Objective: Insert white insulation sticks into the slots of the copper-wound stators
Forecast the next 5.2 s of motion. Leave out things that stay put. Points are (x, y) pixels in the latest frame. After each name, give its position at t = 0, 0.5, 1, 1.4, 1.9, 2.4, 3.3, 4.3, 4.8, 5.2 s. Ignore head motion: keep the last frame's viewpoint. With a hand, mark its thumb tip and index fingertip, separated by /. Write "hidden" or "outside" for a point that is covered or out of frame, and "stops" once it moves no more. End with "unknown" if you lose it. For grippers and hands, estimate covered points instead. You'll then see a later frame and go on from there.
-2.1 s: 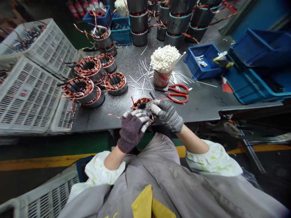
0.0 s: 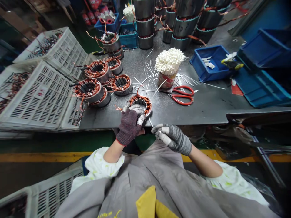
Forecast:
white insulation stick: (151, 122) (151, 120) (148, 117) (148, 115) (153, 111) (146, 102) hidden hidden hidden hidden
left hand: (142, 118)/(143, 114) (143, 117)/(143, 114) (144, 113)/(145, 111) (145, 117)/(146, 112) (144, 117)/(145, 115) (147, 113)/(143, 115) (133, 121)/(136, 113) (141, 120)/(142, 115) stops
right hand: (160, 133)/(154, 136) (159, 129)/(153, 131) (150, 116)/(153, 116) (148, 115)/(146, 114) (163, 105)/(159, 106) (142, 101)/(146, 99) (145, 114)/(141, 106) (174, 63)/(176, 62) (175, 61)/(177, 60) (192, 56)/(192, 56)

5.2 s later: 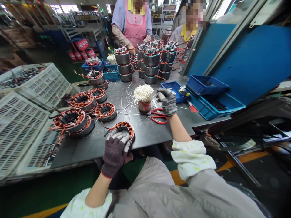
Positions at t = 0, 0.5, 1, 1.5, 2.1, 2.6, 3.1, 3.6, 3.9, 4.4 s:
white insulation stick: (155, 97) (139, 134) (136, 148) (137, 142) (137, 147) (134, 145) (140, 151) (138, 151) (131, 142) (134, 140)
left hand: (127, 143)/(129, 138) (128, 146)/(130, 137) (129, 146)/(129, 140) (129, 145)/(130, 139) (129, 144)/(130, 139) (128, 144)/(128, 137) (127, 144)/(127, 137) (126, 140)/(122, 132) (128, 140)/(129, 137) (130, 144)/(132, 138)
right hand: (159, 92)/(159, 91) (149, 142)/(148, 139) (151, 163)/(146, 166) (147, 155)/(141, 157) (149, 159)/(145, 163) (141, 155)/(137, 156) (133, 143)/(133, 146) (132, 150)/(132, 147) (136, 143)/(135, 143) (133, 142)/(131, 141)

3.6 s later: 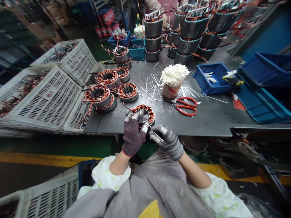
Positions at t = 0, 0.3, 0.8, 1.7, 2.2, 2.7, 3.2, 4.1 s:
copper-wound stator: (143, 116) (142, 116) (142, 115) (143, 115) (151, 120) (148, 113) stops
red-handled scissors: (183, 106) (183, 106) (183, 106) (183, 106) (183, 106) (189, 110) (176, 125) hidden
white insulation stick: (156, 135) (151, 124) (154, 124) (149, 125) (176, 111) hidden hidden hidden
left hand: (145, 122)/(143, 113) (148, 122)/(149, 119) (150, 127)/(152, 121) (146, 127)/(148, 124) (155, 130)/(153, 129) (145, 122)/(145, 118) (146, 122)/(146, 121) (143, 121)/(144, 117)
right hand: (150, 133)/(150, 130) (157, 127)/(155, 127) (152, 125)/(150, 124) (156, 123)/(154, 127) (181, 101)/(181, 103) (185, 115)/(185, 112) (170, 127)/(173, 116) unknown

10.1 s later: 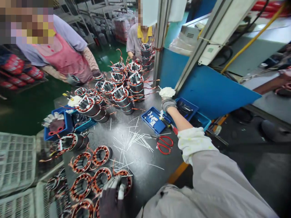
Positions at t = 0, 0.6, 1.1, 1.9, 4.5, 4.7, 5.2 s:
copper-wound stator: (122, 181) (122, 184) (121, 194) (122, 186) stops
green marker pen: hidden (184, 114) (153, 153) (106, 212) (108, 184) (107, 182) (107, 156)
left hand: (120, 189)/(120, 179) (124, 192)/(123, 183) outside/(126, 201) outside outside outside outside
right hand: (159, 106)/(161, 103) (182, 110)/(186, 111) (151, 160)/(152, 160) (106, 208)/(109, 208) (105, 183)/(106, 182) (105, 183)/(106, 183) (106, 157)/(106, 156)

